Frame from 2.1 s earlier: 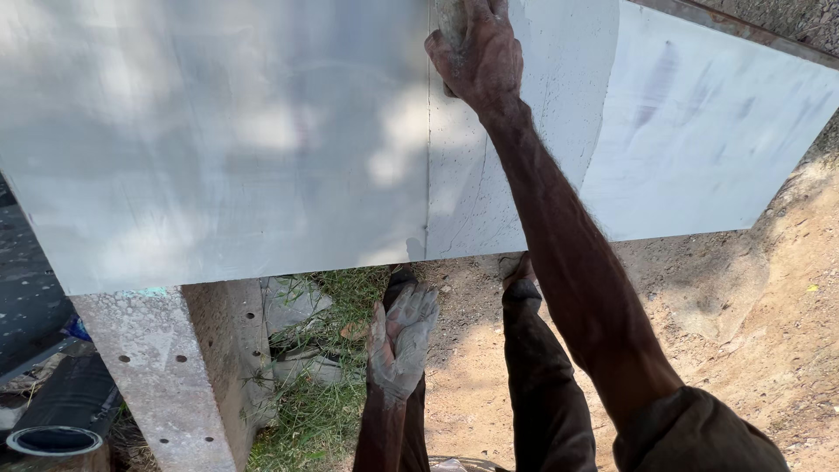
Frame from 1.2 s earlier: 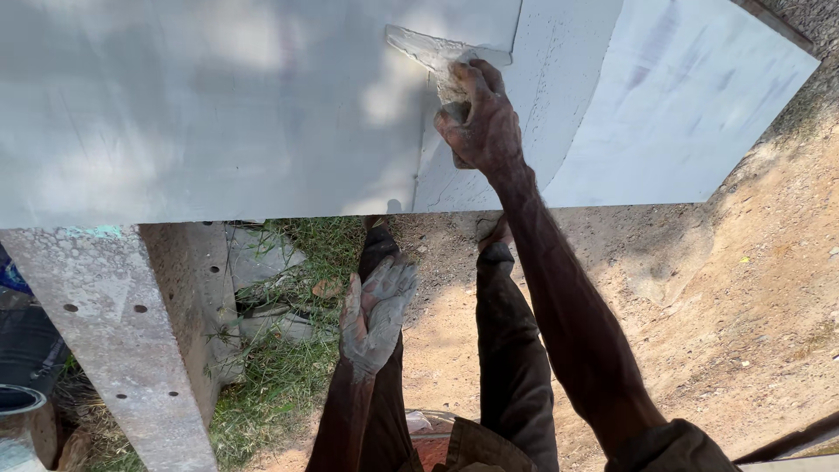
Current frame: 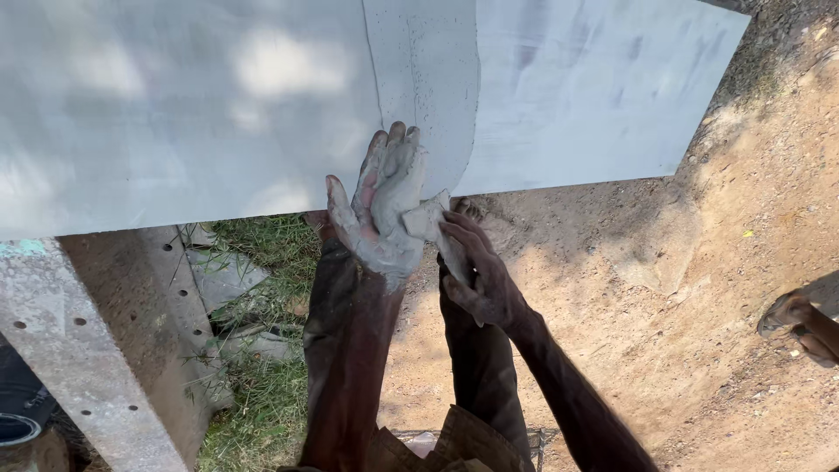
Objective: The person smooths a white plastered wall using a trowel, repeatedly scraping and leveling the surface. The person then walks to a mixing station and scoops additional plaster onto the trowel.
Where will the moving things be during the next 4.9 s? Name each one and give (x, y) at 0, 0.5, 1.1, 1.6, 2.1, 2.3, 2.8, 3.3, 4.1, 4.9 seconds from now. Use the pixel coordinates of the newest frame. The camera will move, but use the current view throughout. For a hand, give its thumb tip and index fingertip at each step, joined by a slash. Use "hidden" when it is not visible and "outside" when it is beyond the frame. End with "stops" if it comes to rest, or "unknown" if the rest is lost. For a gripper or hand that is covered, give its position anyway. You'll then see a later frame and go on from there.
plaster-coated T-shaped trowel: (439, 229) (573, 264) (571, 268) (526, 10) (509, 3) (507, 3) (500, 101) (473, 201) (484, 230) outside
left hand: (326, 174)/(386, 128) (489, 129)/(599, 136) (468, 116)/(561, 119) (414, 188)/(441, 180) (442, 180)/(463, 179) (446, 181)/(466, 179) (443, 209)/(458, 203) (413, 243)/(416, 231) (415, 195)/(451, 165) (335, 236)/(365, 219)
right hand: (446, 281)/(445, 223) (607, 272)/(547, 234) (613, 251)/(538, 247) (524, 55)/(532, 14) (499, 8)/(509, 22) outside/(503, 8) (492, 135)/(508, 96) (459, 225)/(479, 197) (490, 273)/(488, 231) outside

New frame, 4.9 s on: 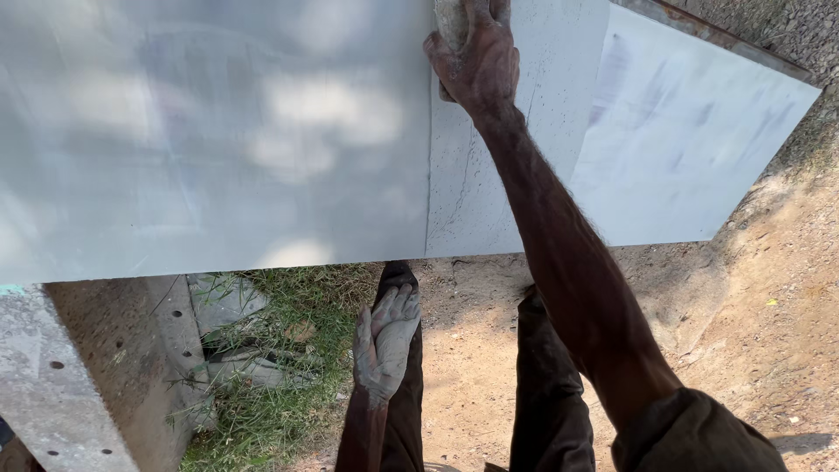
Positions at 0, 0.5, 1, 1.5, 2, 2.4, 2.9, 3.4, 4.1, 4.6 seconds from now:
plaster-coated T-shaped trowel: (451, 16) (449, 22) (440, 93) (440, 316) (642, 379) (606, 344) (710, 320) (662, 329) (624, 124) (628, 90)
left hand: (362, 311)/(396, 289) (363, 306)/(397, 284) (347, 321)/(385, 299) (342, 362)/(373, 332) (503, 302)/(562, 281) (487, 338)/(544, 272) (534, 298)/(588, 257) (587, 245)/(610, 222) (527, 255)/(531, 250) (530, 253)/(534, 247)
right hand: (433, 37)/outside (429, 34)/(458, 3) (431, 130)/(449, 88) (433, 349)/(441, 305) (639, 427)/(616, 364) (618, 395)/(618, 341) (740, 349)/(692, 310) (696, 356)/(651, 313) (626, 80)/(631, 104) (614, 90)/(622, 93)

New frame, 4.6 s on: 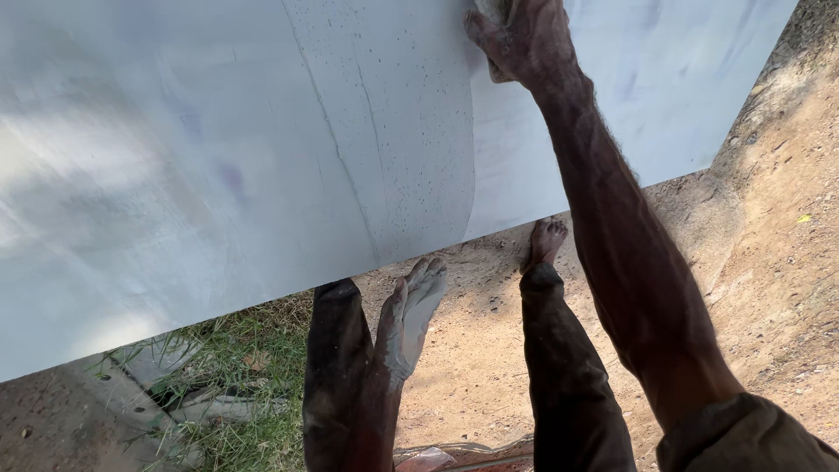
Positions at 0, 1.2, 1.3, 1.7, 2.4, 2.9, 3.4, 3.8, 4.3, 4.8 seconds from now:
plaster-coated T-shaped trowel: (493, 8) (477, 294) (491, 300) (562, 402) (569, 13) (558, 22) (541, 193) (491, 279) (464, 361) (398, 51)
left hand: (397, 279)/(425, 257) (385, 304)/(406, 277) (419, 304)/(440, 277) (499, 328)/(509, 304) (468, 271)/(469, 246) (469, 275)/(470, 250) (465, 304)/(464, 277) (411, 307)/(410, 278) (396, 308)/(435, 278) (339, 277)/(386, 246)
right hand: (471, 13)/(489, 15) (475, 328)/(491, 283) (502, 344)/(490, 300) (605, 383)/(558, 396) (559, 5)/(564, 33) (547, 54)/(571, 1) (523, 225)/(552, 190) (480, 311)/(501, 272) (470, 410)/(469, 361) (394, 118)/(420, 45)

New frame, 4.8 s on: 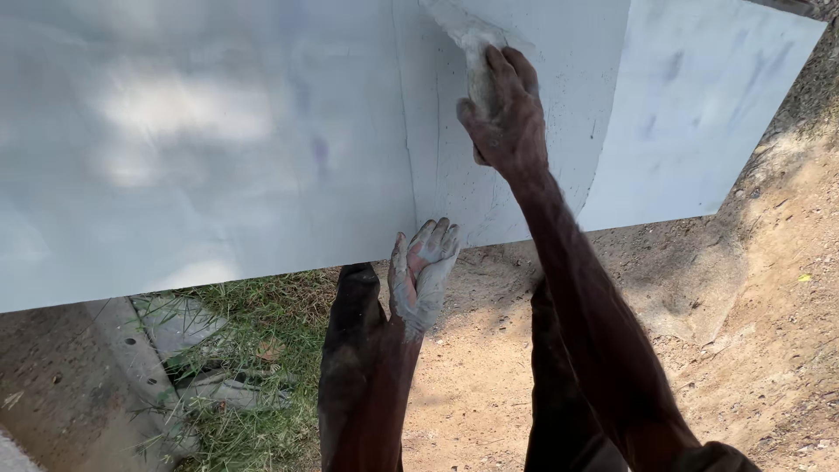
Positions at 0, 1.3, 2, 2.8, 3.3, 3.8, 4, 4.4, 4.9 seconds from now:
plaster-coated T-shaped trowel: (480, 55) (415, 37) (507, 313) (740, 393) outside (680, 63) (655, 60) (654, 57) (643, 104)
left hand: (398, 238)/(436, 222) (366, 252)/(406, 231) (412, 319)/(422, 278) (671, 313)/(720, 276) (828, 345)/(806, 311) (564, 277)/(567, 259) (560, 265)/(563, 253) (566, 262)/(567, 252) (572, 261)/(573, 251)
right hand: (467, 108)/(497, 53) (406, 63)/(425, 25) (527, 361)/(511, 311) (752, 434)/(735, 360) outside (672, 92)/(684, 63) (660, 62)/(660, 74) (643, 53)/(645, 69) (628, 139)/(659, 94)

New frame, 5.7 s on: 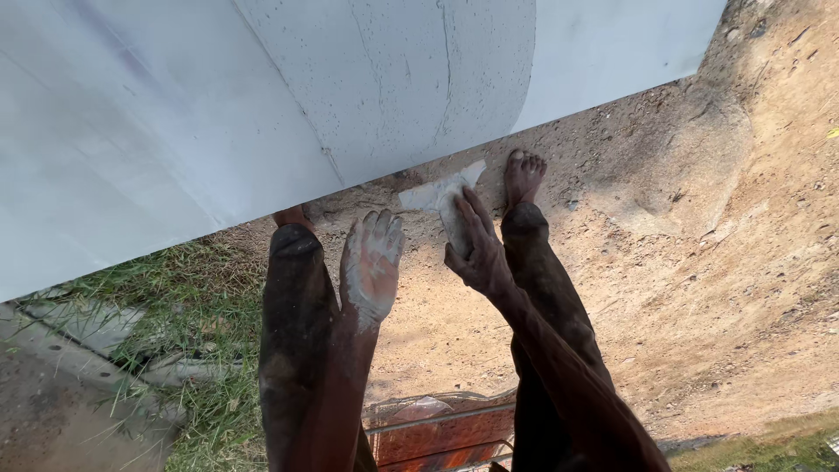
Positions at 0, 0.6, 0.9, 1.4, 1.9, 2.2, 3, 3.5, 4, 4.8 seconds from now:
plaster-coated T-shaped trowel: (448, 205) (398, 284) (327, 17) outside outside outside (394, 247) (579, 368) outside outside
left hand: (356, 246)/(365, 219) (262, 239)/(322, 191) (253, 197)/(306, 167) (217, 185)/(271, 153) (209, 182)/(266, 153) (202, 190)/(264, 160) (263, 309)/(276, 258) (441, 208)/(558, 128) unknown
right hand: (445, 248)/(456, 197) (415, 334)/(402, 278) (325, 85)/(349, 15) outside outside outside (410, 294)/(404, 237) (602, 454)/(630, 380) outside outside

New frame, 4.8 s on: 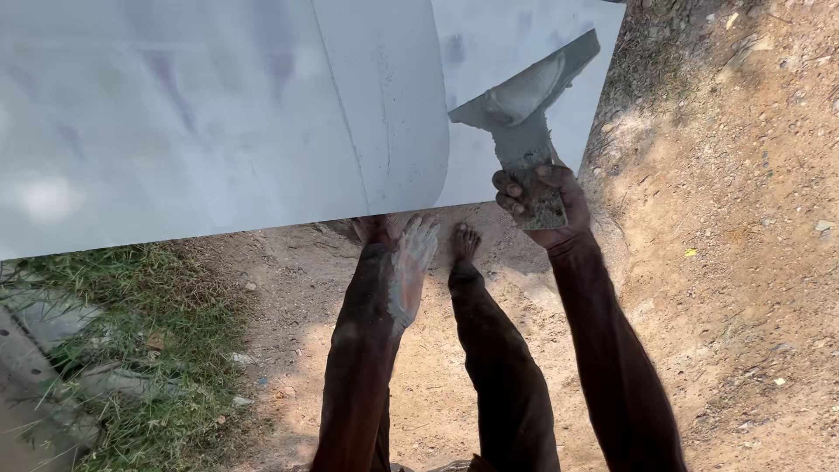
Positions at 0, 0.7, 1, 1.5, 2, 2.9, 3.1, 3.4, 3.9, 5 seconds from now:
plaster-coated T-shaped trowel: (522, 128) (449, 38) (457, 64) (462, 154) (437, 215) (591, 232) (557, 238) (344, 81) (193, 11) (422, 183)
left hand: (391, 253)/(412, 215) (398, 207)/(419, 193) (400, 206)/(420, 190) (401, 211)/(417, 198) (376, 238)/(371, 223) (419, 242)/(456, 209) (390, 237)/(451, 197) (307, 242)/(355, 219) (271, 226)/(304, 206) (277, 217)/(322, 191)
right hand: (541, 166)/(522, 146) (447, 32)/(458, 50) (445, 48)/(458, 28) (454, 185)/(467, 150) (432, 243)/(441, 210) (621, 261)/(577, 246) (585, 259)/(547, 242) (375, 128)/(354, 80) (196, 26)/(199, 15) (434, 190)/(418, 187)

